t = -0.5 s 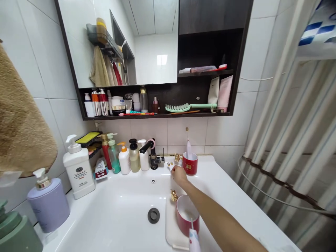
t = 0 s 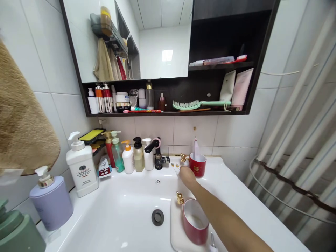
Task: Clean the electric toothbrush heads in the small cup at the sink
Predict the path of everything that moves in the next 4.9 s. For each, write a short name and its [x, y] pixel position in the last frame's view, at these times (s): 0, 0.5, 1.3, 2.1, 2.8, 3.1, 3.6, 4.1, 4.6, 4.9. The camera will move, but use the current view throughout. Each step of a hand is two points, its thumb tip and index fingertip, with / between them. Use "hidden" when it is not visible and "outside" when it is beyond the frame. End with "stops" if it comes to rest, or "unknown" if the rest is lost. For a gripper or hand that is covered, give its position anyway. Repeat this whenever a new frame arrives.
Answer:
white brush head with tan bristles: [178, 167] [229, 212] [233, 225] [228, 222] [227, 226] [226, 229] [221, 226] [222, 224] [223, 218] [225, 217]
right hand: [178, 169]/[178, 169] [228, 228]/[229, 235] [233, 245]/outside [230, 241]/[221, 247] [229, 248]/outside outside [225, 249]/outside [229, 251]/outside [230, 244]/outside [233, 243]/outside

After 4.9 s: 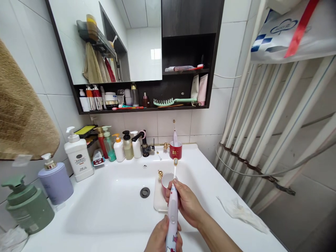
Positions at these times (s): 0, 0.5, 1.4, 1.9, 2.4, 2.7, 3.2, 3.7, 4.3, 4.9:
Hello Kitty electric toothbrush handle: [172, 220] [171, 225] [173, 219] [171, 221] [175, 165] [174, 170] [197, 148] [195, 140] stops
pink and blue electric toothbrush handle: [175, 139] [175, 139] [175, 139] [175, 139] [175, 139] [175, 139] [175, 139] [175, 139] [175, 160] [176, 170]
red cup with gold handle: [167, 186] [167, 186] [167, 186] [167, 186] [171, 189] [173, 188] [197, 162] [196, 152] stops
red cup with gold handle: [176, 150] [176, 150] [176, 150] [176, 150] [176, 150] [176, 150] [176, 150] [176, 150] [176, 172] [174, 191]
white brush head with tan bristles: [175, 168] [169, 169] [173, 163] [172, 163] [190, 138] [173, 146] [199, 128] [197, 125] stops
white brush head with yellow bristles: [174, 125] [174, 125] [174, 125] [174, 125] [174, 125] [174, 125] [174, 125] [174, 125] [175, 138] [179, 139]
left hand: [167, 214]/[181, 228] [164, 211]/[179, 227] [166, 211]/[179, 222] [164, 212]/[177, 223] [171, 198]/[169, 186] [175, 191]/[173, 189] [198, 163]/[195, 160] [191, 150]/[193, 145] [176, 174]/[178, 170] [173, 198]/[178, 189]
right hand: [177, 179]/[169, 188] [169, 180]/[165, 189] [173, 186]/[167, 184] [172, 179]/[165, 184] [178, 157]/[176, 155] [173, 163]/[171, 162] [196, 144]/[193, 145] [195, 138]/[193, 139] [177, 153]/[178, 148] [176, 159]/[175, 153]

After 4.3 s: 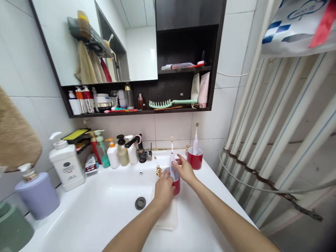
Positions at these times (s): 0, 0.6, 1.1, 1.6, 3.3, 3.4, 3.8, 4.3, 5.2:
pink and blue electric toothbrush handle: [173, 168] [171, 186] [164, 235] [172, 239] hidden hidden [164, 238] [165, 236] [163, 236]
red cup with gold handle: [174, 183] [171, 208] [168, 206] stops
white brush head with dark bristles: [156, 161] [156, 161] [156, 161] [156, 161] [157, 159] [158, 170] [176, 177] [177, 177] [171, 178]
white brush head with yellow bristles: [172, 144] [177, 147] [171, 167] [181, 173] [161, 160] stops
left hand: [173, 187]/[175, 182] [168, 219]/[174, 207] [158, 219]/[174, 233] [162, 227]/[177, 246] unknown
right hand: [174, 162]/[176, 156] [171, 172]/[170, 164] [170, 187]/[165, 186] [179, 185]/[176, 191] [153, 163]/[154, 164] [156, 167]/[156, 169] [173, 182]/[175, 186] [175, 182]/[176, 187] [168, 188]/[172, 197]

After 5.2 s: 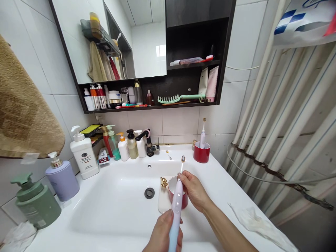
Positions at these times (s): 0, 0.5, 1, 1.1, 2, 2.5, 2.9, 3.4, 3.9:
pink and blue electric toothbrush handle: [176, 213] [175, 214] [179, 195] [185, 170] [184, 141] [184, 137] stops
red cup with gold handle: [177, 193] [177, 193] [177, 193] [177, 193] [184, 155] [186, 152] stops
white brush head with dark bristles: [182, 165] [181, 164] [187, 150] [202, 136] [185, 125] [184, 123] stops
left hand: [169, 207]/[181, 217] [171, 208]/[179, 220] [173, 191]/[180, 199] [174, 189]/[177, 189] [185, 154]/[183, 151] [186, 151]/[185, 147] [177, 144]/[170, 132] [180, 137]/[178, 130] [171, 133]/[186, 155]
right hand: [179, 174]/[183, 182] [178, 173]/[179, 183] [180, 176]/[178, 168] [185, 163]/[184, 156] [183, 139]/[183, 138] [183, 138]/[184, 135] [188, 143]/[194, 130] [202, 140]/[196, 132] [202, 138]/[196, 159]

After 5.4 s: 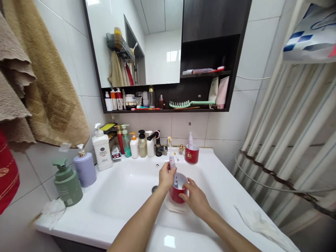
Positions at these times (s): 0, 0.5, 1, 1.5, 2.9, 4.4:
Hello Kitty electric toothbrush handle: [173, 171] [169, 183] [187, 217] [192, 224] [194, 235] [180, 209]
white brush head with tan bristles: [170, 146] [158, 148] [189, 164] [196, 170] [195, 167] [180, 160]
left hand: [176, 167]/[175, 165] [171, 171]/[171, 172] [194, 199]/[201, 204] [198, 213]/[210, 226] [190, 212]/[200, 228] [170, 199]/[183, 217]
right hand: [184, 194]/[183, 193] [180, 194]/[181, 187] [192, 181]/[192, 190] [198, 183]/[197, 188] [195, 176]/[189, 179] [180, 163]/[179, 165]

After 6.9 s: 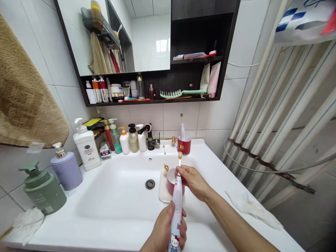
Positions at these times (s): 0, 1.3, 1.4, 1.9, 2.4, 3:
Hello Kitty electric toothbrush handle: [176, 214] [176, 221] [176, 221] [179, 161] [180, 168] [207, 140]
red cup with gold handle: [174, 181] [174, 181] [174, 181] [174, 181] [180, 183] [208, 153]
white brush head with yellow bristles: [180, 161] [176, 160] [175, 160] [193, 131] [179, 146] [207, 121]
left hand: [171, 199]/[183, 213] [170, 201]/[180, 212] [171, 202]/[181, 214] [171, 171]/[174, 173] [182, 184]/[180, 183] [211, 152]/[208, 149]
right hand: [177, 166]/[177, 176] [173, 167]/[174, 178] [174, 166]/[174, 177] [182, 154]/[179, 155] [179, 163]/[177, 167] [207, 135]/[204, 138]

